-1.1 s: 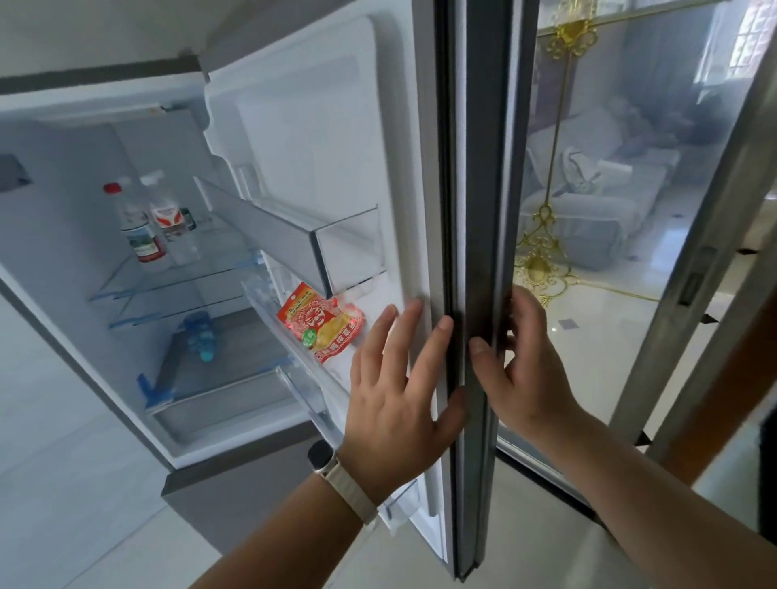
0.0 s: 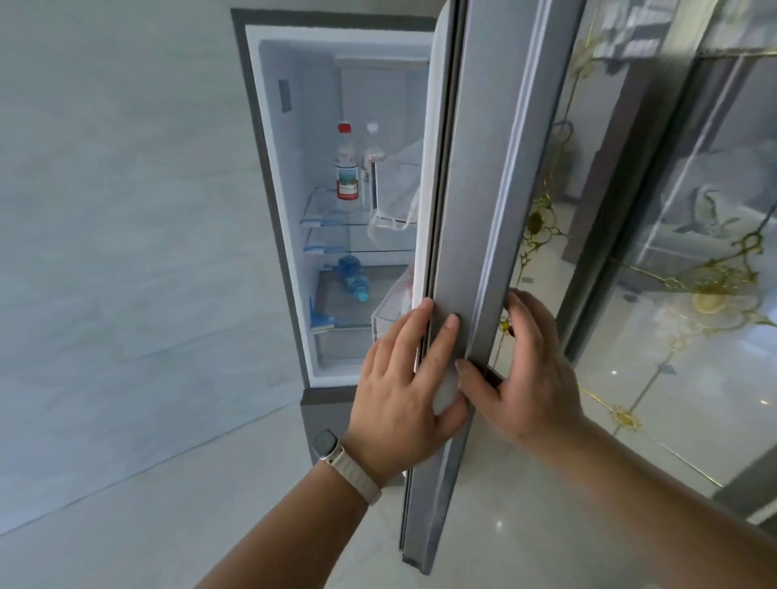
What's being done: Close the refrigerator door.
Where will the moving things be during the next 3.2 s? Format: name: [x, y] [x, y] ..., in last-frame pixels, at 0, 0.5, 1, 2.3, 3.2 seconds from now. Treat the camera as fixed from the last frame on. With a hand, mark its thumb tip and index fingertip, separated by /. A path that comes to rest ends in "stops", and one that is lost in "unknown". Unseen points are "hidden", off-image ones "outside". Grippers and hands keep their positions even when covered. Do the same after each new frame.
dark gray refrigerator door: [467, 261] [393, 220] [375, 194] [344, 169] [336, 186]
left hand: [466, 380]/[448, 315] [352, 336]/[322, 278] [303, 291]/[271, 251] [282, 231]/[258, 206] [277, 229]/[266, 203]
right hand: [462, 353]/[507, 294] [357, 307]/[373, 257] [332, 264]/[339, 223] [316, 225]/[310, 202] [317, 236]/[320, 212]

